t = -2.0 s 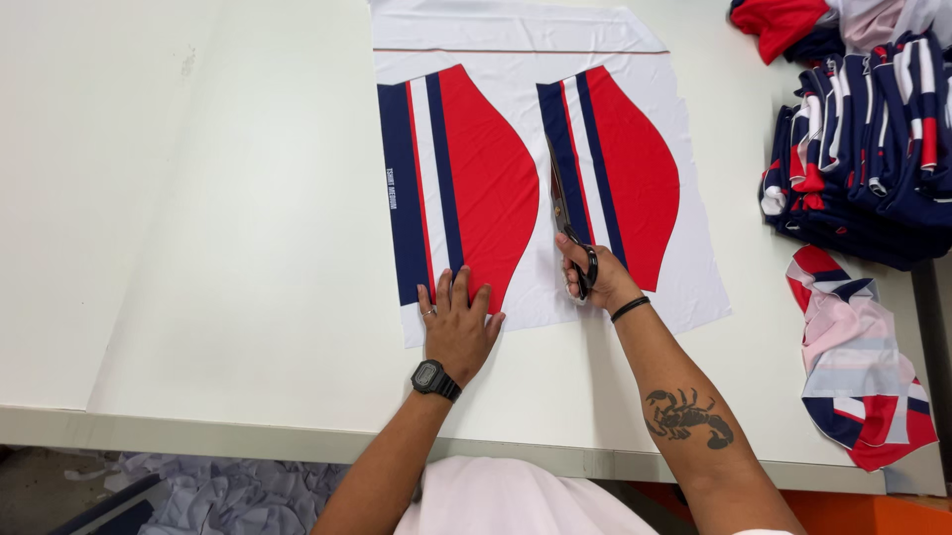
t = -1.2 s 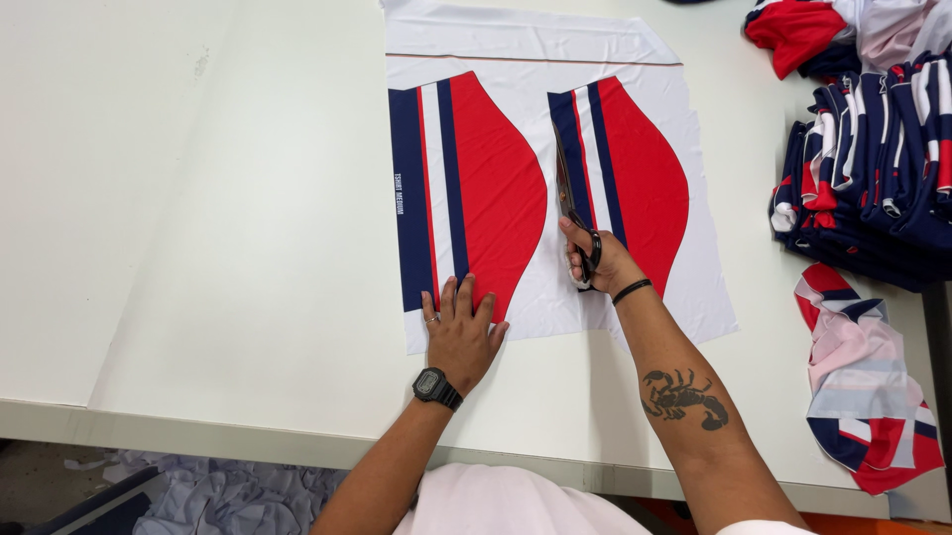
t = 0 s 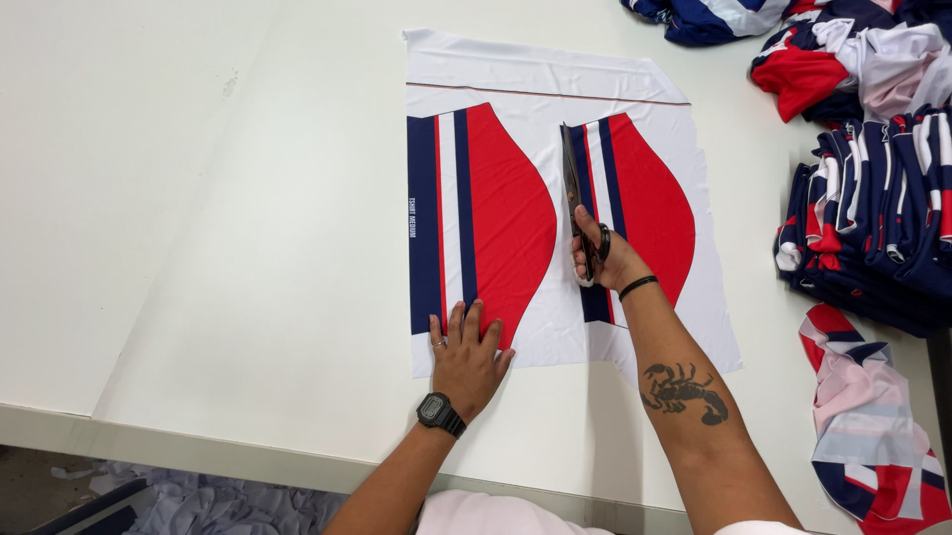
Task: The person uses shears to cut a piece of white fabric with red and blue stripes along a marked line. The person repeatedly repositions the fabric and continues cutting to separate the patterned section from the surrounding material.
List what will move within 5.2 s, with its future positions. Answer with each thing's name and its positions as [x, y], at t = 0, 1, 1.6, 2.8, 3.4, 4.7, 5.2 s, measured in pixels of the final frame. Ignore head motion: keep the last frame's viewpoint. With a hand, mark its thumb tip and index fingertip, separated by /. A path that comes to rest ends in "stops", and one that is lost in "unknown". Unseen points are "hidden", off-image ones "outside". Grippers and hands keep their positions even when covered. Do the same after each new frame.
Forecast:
black-handled shears: [577, 208] [570, 175] [564, 149] [587, 97] [739, 342] [675, 399] [702, 416]
white fabric with red and navy sleeve print: [479, 213] [478, 221] [473, 221] [492, 208] [437, 254] [443, 326] [461, 148]
white fabric with red and navy sleeve print: [644, 215] [644, 215] [644, 215] [644, 215] [715, 350] [774, 428] [774, 428]
left hand: [510, 350]/[496, 320] [511, 353]/[496, 323] [514, 353]/[500, 322] [509, 350]/[495, 315] [369, 403]/[377, 349] [481, 250]/[487, 226] [415, 123]/[397, 75]
right hand: [578, 202]/[578, 243] [578, 163]/[575, 209] [574, 132]/[569, 180] [572, 96]/[576, 129] [729, 365]/[725, 370] [636, 430]/[662, 463] [663, 450]/[687, 486]

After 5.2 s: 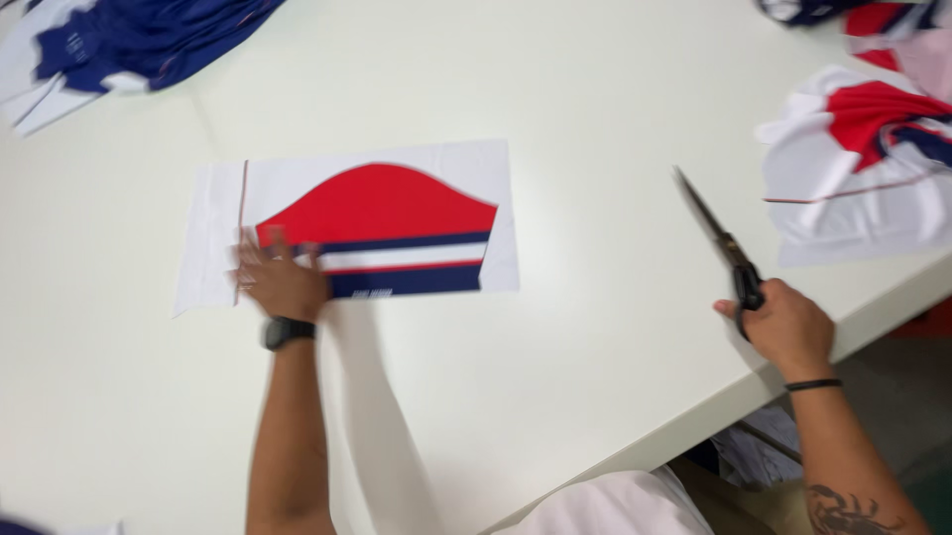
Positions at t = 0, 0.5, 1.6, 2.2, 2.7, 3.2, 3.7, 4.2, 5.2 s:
black-handled shears: [729, 250] [713, 233] [568, 457] [547, 444] [534, 450] [543, 450] [537, 450] [532, 449] [510, 433]
white fabric with red and navy sleeve print: [364, 226] [359, 243] [489, 277] [475, 265] [480, 273] stops
left hand: [317, 249]/[274, 231] [587, 297]/[547, 257] [444, 438]/[421, 414] [447, 438]/[428, 421] stops
right hand: [712, 307]/[758, 316] [698, 287]/[740, 290] [602, 511]/[618, 519] [567, 496]/[586, 505] [543, 498]/[564, 514] [549, 495]/[572, 509] [558, 493]/[576, 513] [544, 489]/[570, 510] [527, 467]/[547, 493]

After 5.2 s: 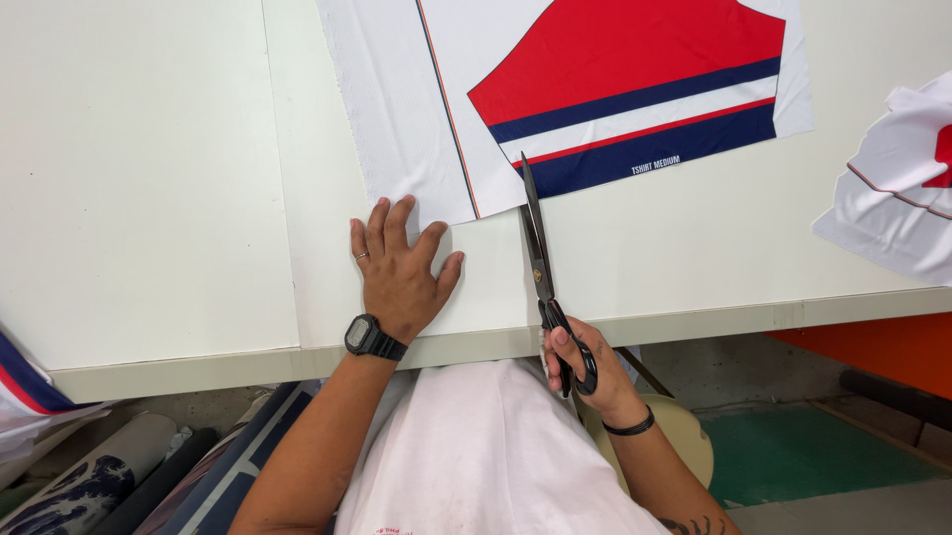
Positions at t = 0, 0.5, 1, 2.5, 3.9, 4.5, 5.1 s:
black-handled shears: [543, 282] [544, 280] [574, 274] [588, 267] [561, 221] [555, 213] [543, 193]
left hand: [458, 257]/[441, 231] [459, 259]/[442, 232] [462, 263]/[446, 239] [471, 266]/[455, 243] stops
right hand: [558, 324]/[548, 351] [558, 326]/[555, 354] [597, 317]/[598, 339] [607, 313]/[622, 328] [588, 259]/[600, 283] [571, 257]/[591, 278] [569, 229]/[577, 258]

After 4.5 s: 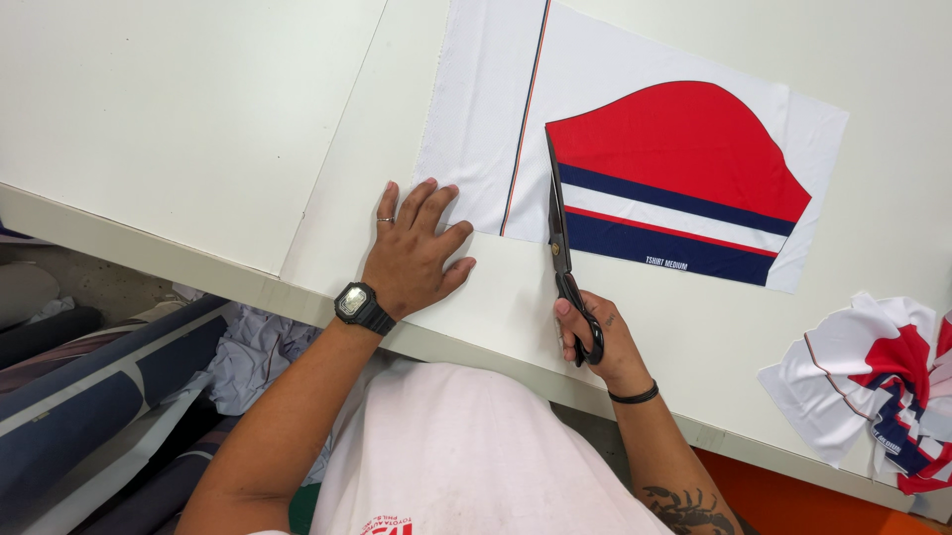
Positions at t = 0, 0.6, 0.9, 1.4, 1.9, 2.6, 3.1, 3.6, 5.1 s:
black-handled shears: [561, 253] [561, 229] [562, 228] [678, 309] [749, 172] outside [602, 155] [564, 386] [539, 335]
white fabric with red and navy sleeve print: [657, 171] [661, 166] [660, 168] [647, 184] [591, 187] [550, 80] [541, 50] [534, 112] [525, 134]
left hand: [468, 261]/[461, 234] [469, 259]/[463, 232] [472, 259]/[467, 230] [454, 111]/[446, 110] [462, 101]/[472, 86] [454, 257]/[451, 217] [473, 313]/[472, 267] [456, 281]/[454, 244] [462, 294]/[455, 258]
right hand: [559, 296]/[562, 325] [571, 271]/[560, 301] [570, 271]/[564, 300] [631, 357]/[660, 376] [695, 224]/[736, 229] [570, 76]/[625, 18] [589, 224]/[633, 189] [579, 438]/[565, 446] [537, 384]/[549, 401]

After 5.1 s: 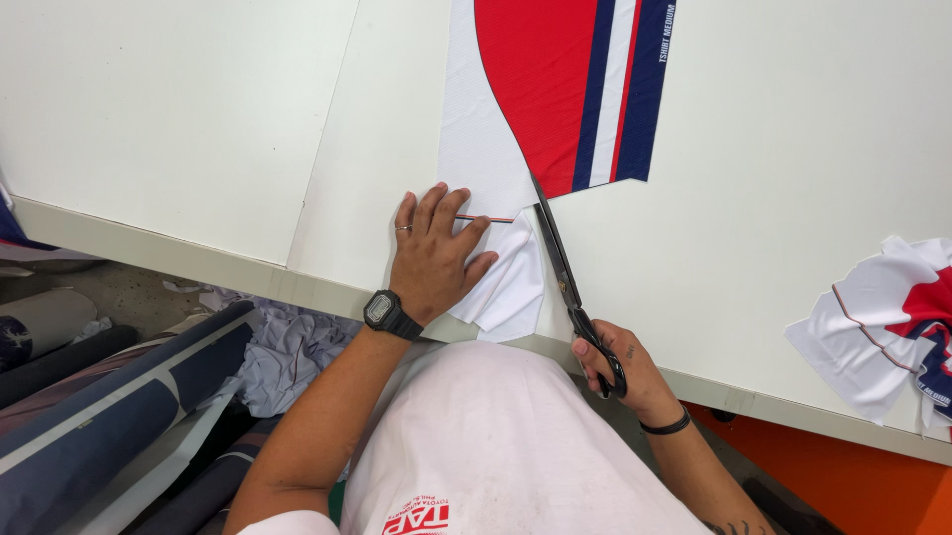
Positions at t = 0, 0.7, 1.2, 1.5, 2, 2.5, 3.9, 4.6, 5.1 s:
black-handled shears: [568, 293] [564, 267] [569, 265] [573, 265] [562, 232] [565, 230] [554, 207] [538, 200] [529, 196]
white fabric with red and navy sleeve print: [543, 97] [548, 90] [550, 87] [550, 86] [552, 81] [554, 80] [552, 65] [548, 62] [545, 59]
right hand: [571, 338]/[582, 355] [575, 308]/[577, 330] [572, 311]/[584, 327] [578, 310]/[593, 328] [577, 275]/[586, 299] [575, 273]/[588, 295] [573, 246]/[584, 273] [558, 237]/[563, 268] [542, 234]/[549, 262]

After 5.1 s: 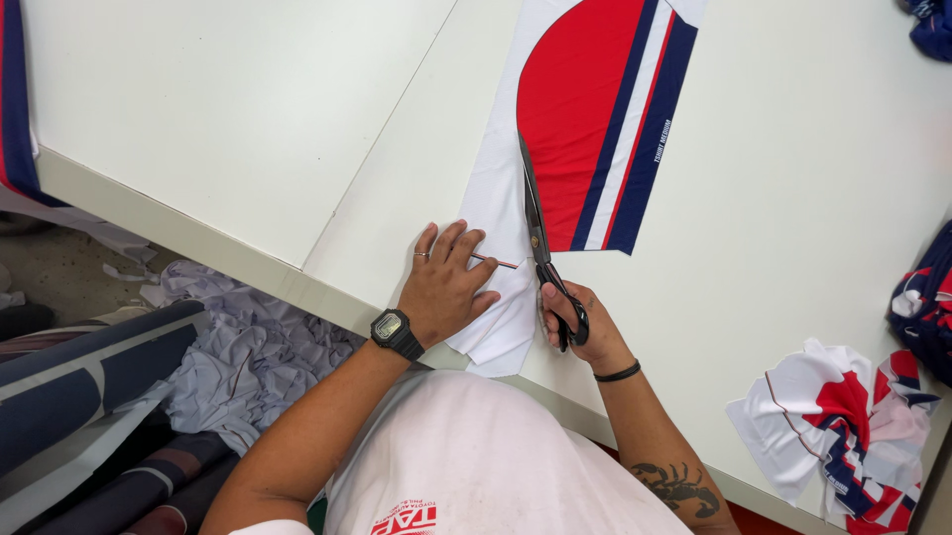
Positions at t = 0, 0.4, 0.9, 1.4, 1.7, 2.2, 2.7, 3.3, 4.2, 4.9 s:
black-handled shears: [538, 245] [530, 242] [523, 225] [497, 206] [481, 193] [475, 193] [470, 173] [469, 168] [465, 181] [606, 227]
white fabric with red and navy sleeve print: [576, 131] [570, 122] [573, 115] [557, 93] [549, 100] [543, 108] [545, 100] [549, 97] [554, 88] [577, 114]
left hand: [494, 299]/[490, 267] [493, 298]/[489, 266] [490, 296]/[486, 264] [460, 183]/[460, 158] [457, 137]/[458, 111] [456, 149]/[455, 120] [457, 147]/[456, 119] [449, 118]/[458, 120] [451, 115]/[458, 114] [439, 239]/[448, 236]
right hand: [546, 281]/[546, 309] [542, 273]/[536, 303] [528, 258]/[526, 288] [498, 240]/[493, 277] [478, 229]/[472, 268] [466, 231]/[463, 269] [459, 210]/[450, 248] [452, 201]/[443, 238] [459, 225]/[443, 257] [579, 270]/[609, 269]

